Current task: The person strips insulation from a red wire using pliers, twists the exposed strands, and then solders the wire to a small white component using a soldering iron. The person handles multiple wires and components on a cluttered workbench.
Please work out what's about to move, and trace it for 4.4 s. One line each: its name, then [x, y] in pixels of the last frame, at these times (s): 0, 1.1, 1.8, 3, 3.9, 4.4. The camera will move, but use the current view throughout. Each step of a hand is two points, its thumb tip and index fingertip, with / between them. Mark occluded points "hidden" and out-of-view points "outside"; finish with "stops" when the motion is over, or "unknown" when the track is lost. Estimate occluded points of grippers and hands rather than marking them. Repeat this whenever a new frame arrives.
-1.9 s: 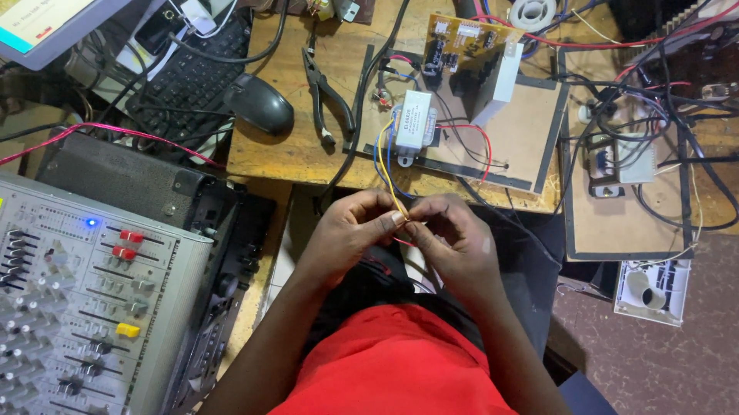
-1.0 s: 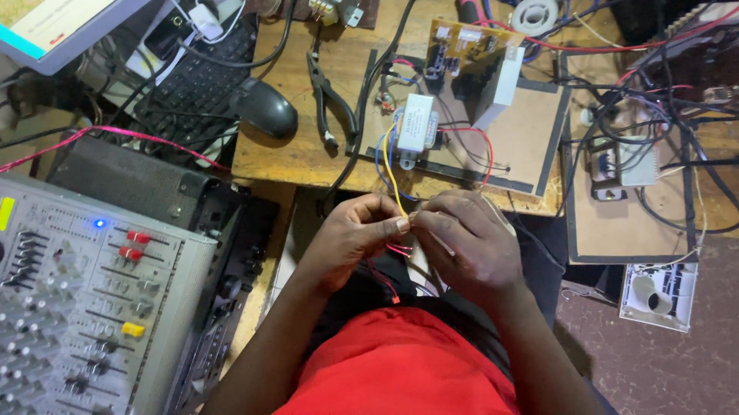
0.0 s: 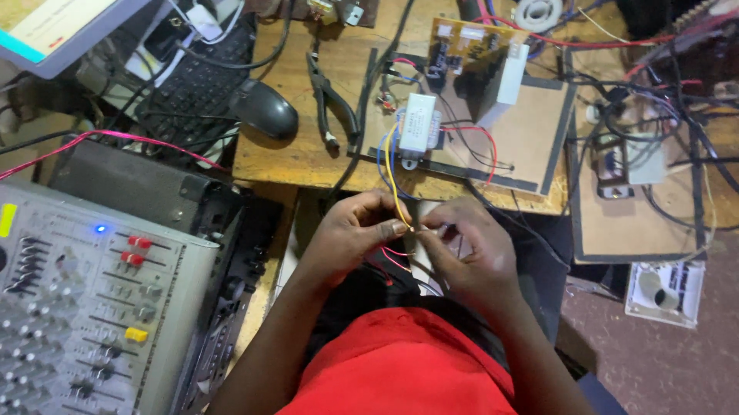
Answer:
thin red wires with small connector: [393, 257] [396, 254] [392, 265] stops
left hand: [406, 225]/[407, 214] [404, 222]/[402, 210] [388, 247]/[393, 217] [422, 221]/[416, 212] stops
right hand: [416, 230]/[423, 219] [411, 248]/[409, 233] [415, 201]/[415, 195] [424, 224]/[425, 214] [427, 221]/[429, 222] [436, 223]/[434, 225]

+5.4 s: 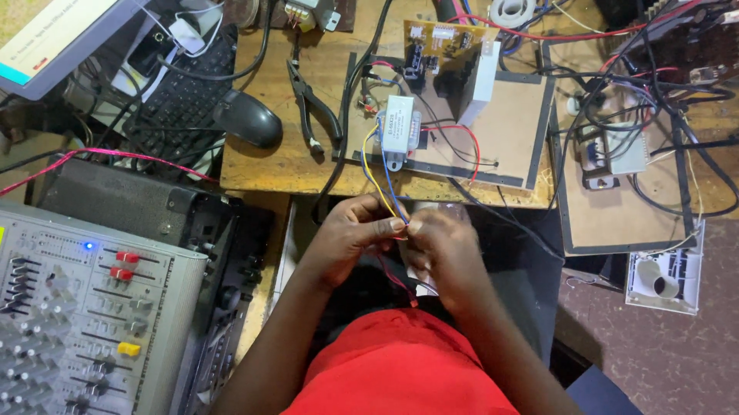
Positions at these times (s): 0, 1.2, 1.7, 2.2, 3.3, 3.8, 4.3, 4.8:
thin red wires with small connector: [390, 273] [391, 255] [398, 246] [394, 255] [399, 248] [398, 266] [395, 271] [405, 259]
left hand: [404, 224]/[404, 214] [372, 220]/[384, 209] [400, 222]/[395, 217] [404, 212]/[403, 207] [401, 204]/[397, 196] [403, 215]/[390, 201] [406, 229]/[398, 208] [412, 220]/[400, 203]
right hand: [412, 226]/[412, 230] [417, 203]/[419, 201] [405, 233]/[413, 217] [402, 233]/[409, 224] [416, 211]/[416, 203] [414, 215]/[413, 205] [408, 227]/[412, 220] [414, 221]/[420, 219]

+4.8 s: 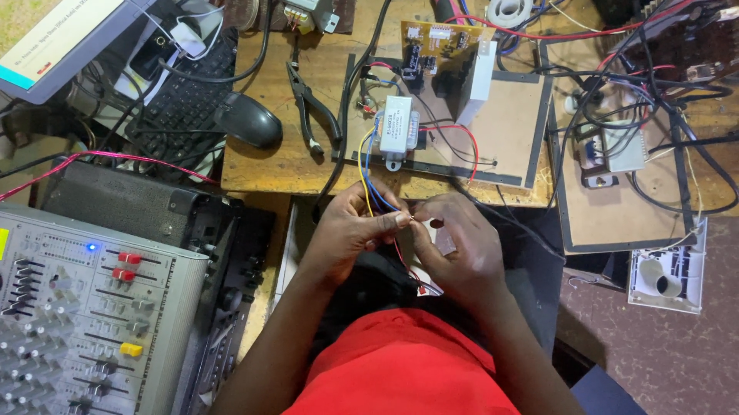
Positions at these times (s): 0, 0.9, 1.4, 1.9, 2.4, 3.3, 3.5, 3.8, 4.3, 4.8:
thin red wires with small connector: [403, 258] [391, 256] [386, 257] [385, 251] [395, 263] [410, 238] [390, 247] [373, 247] [434, 271] [468, 268]
left hand: [409, 219]/[397, 203] [408, 214]/[401, 200] [409, 212]/[400, 197] [411, 211]/[402, 198] [411, 216]/[405, 203] [405, 199]/[402, 184] [398, 199]/[396, 186] [377, 197]/[377, 186] [404, 207]/[400, 196] [417, 209]/[413, 201]
right hand: [411, 220]/[417, 218] [409, 219]/[408, 216] [424, 214]/[425, 216] [415, 217]/[418, 220] [420, 215]/[420, 212] [434, 217]/[429, 198] [412, 215]/[405, 177] [413, 227]/[408, 216] [411, 225]/[409, 225] [502, 215]/[507, 195]

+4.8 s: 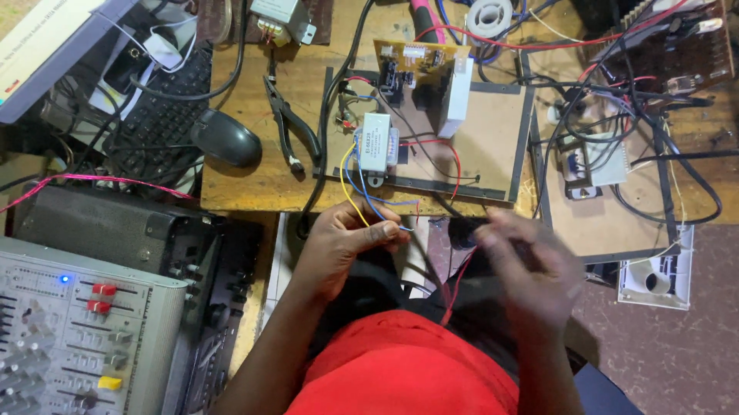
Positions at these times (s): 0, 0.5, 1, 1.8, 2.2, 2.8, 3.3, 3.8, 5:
thin red wires with small connector: [448, 288] [383, 283] [397, 265] [377, 282] [371, 279] [362, 274] [373, 241] hidden [403, 233]
left hand: [396, 229]/[392, 219] [411, 229]/[401, 216] [411, 232]/[397, 218] [406, 230]/[395, 213] [406, 235]/[406, 218] [395, 239]/[396, 222] [359, 238]/[363, 216] outside outside
right hand: [480, 235]/[485, 215] [410, 236]/[410, 238] [408, 238]/[403, 242] [404, 240]/[407, 234] [415, 236]/[414, 239] [397, 242]/[396, 235] [421, 233]/[419, 233] [440, 207]/[438, 210] [443, 205]/[443, 209]

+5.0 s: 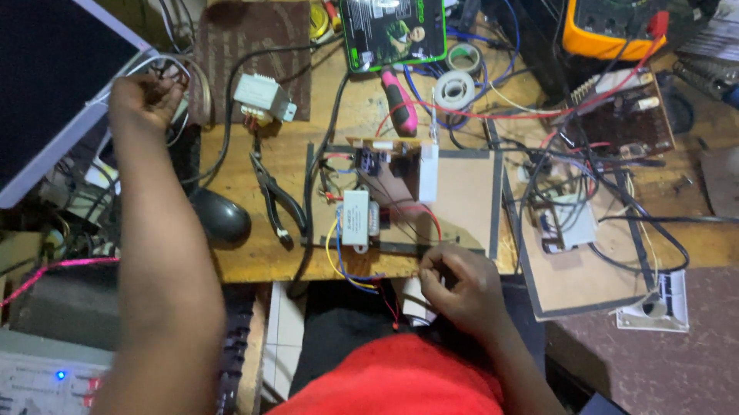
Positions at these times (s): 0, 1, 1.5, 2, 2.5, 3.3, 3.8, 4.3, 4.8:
thin red wires with small connector: [390, 304] [422, 319] [421, 327] [414, 327] [410, 324] [413, 316] [402, 332] [418, 301] [423, 300]
red transformer wire: [431, 216] [431, 216] [410, 229] [389, 243] [386, 240] [386, 234] [384, 231] [393, 238] [395, 238]
left hand: [152, 81]/[157, 76] [397, 323]/[409, 312] [429, 271]/[443, 260] [418, 305]/[425, 294] [421, 291]/[418, 279] [422, 284]/[412, 275] [417, 286]/[409, 272] [419, 298]/[418, 295] [422, 306]/[422, 302]
right hand: [428, 273]/[428, 277] [436, 311]/[434, 310] [461, 284]/[462, 286] [439, 308]/[438, 298] [427, 285]/[428, 281] [434, 287]/[436, 283] [424, 286]/[424, 284] [436, 296]/[431, 292] [428, 293]/[427, 297]

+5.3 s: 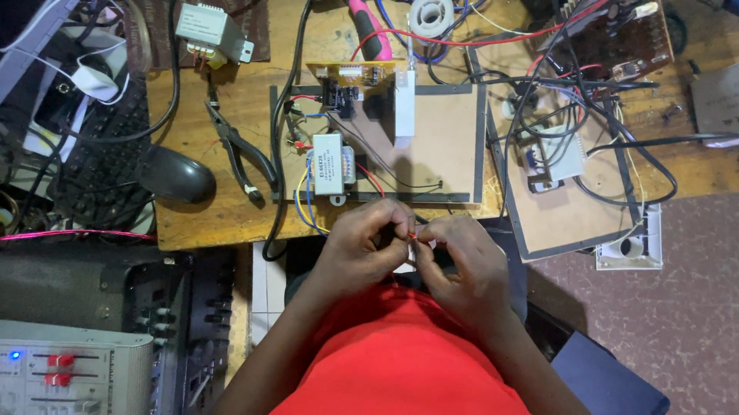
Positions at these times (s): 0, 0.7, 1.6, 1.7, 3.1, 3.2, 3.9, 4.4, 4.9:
brown board with transformer and circuit: [379, 144] [379, 144] [380, 133] [378, 125] stops
thin red wires with small connector: [412, 240] [408, 251] [368, 272] stops
white solder spool: [431, 16] [431, 16] [431, 16] [431, 16] [432, 72] [402, 163] [387, 266] [305, 260] [315, 259]
blue-handled soldering iron: hidden hidden outside outside outside outside outside [535, 234] [394, 229]
left hand: [411, 239]/[407, 240] [413, 255]/[410, 252] [350, 193]/[322, 122] [355, 188]/[323, 118] [367, 209]/[357, 144] [380, 214]/[372, 145] [403, 290]/[417, 237] [309, 265]/[316, 245] [343, 260]/[348, 244]
right hand: [419, 240]/[415, 238] [418, 240]/[415, 247] [443, 185]/[436, 160] [444, 170]/[437, 153] [441, 116]/[452, 53] [416, 185]/[415, 131] outside [518, 284]/[508, 242] [372, 254]/[381, 233]

